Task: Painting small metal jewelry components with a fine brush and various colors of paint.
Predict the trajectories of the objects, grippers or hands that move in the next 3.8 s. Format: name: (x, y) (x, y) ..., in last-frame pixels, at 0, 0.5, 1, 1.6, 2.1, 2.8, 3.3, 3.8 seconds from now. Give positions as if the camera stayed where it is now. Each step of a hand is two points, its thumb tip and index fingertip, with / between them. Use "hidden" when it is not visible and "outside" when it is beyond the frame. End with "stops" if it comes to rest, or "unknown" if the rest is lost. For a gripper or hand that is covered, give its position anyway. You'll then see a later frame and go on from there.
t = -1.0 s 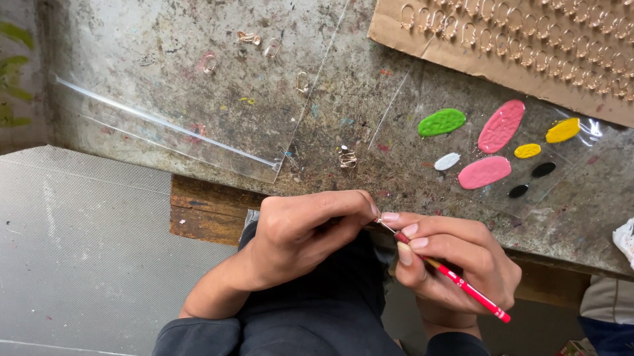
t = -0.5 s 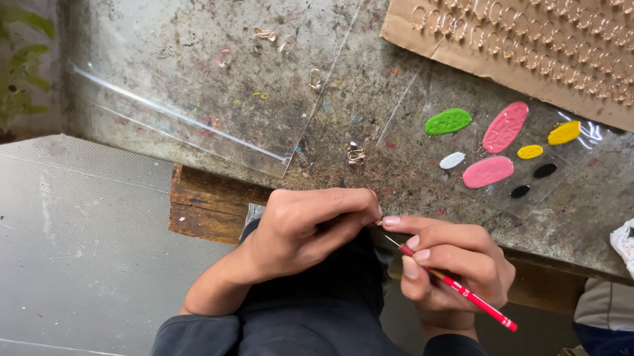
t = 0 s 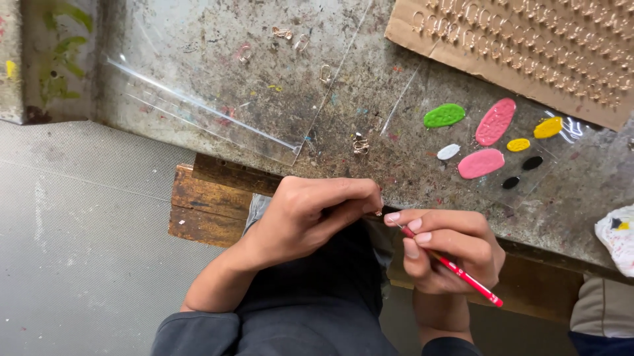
red fine paintbrush: (450, 265) (537, 238) (594, 191) (598, 221) (456, 239) (451, 239) (468, 248) (535, 293)
small gold metal jewelry piece: (378, 213) (380, 216) (384, 210) (385, 211) (382, 209) (381, 210) (382, 211) (399, 254)
left hand: (368, 208)/(374, 204) (369, 210)/(373, 204) (373, 205)/(376, 200) (374, 203)/(377, 200) (369, 203)/(376, 197) (368, 204)/(377, 196) (369, 205)/(375, 199) (388, 245)/(392, 250)
right hand: (413, 238)/(425, 238) (505, 205)/(523, 211) (561, 156)/(570, 165) (557, 187)/(574, 191) (410, 216)/(420, 224) (405, 211)/(414, 222) (426, 221)/(435, 224) (507, 261)/(520, 261)

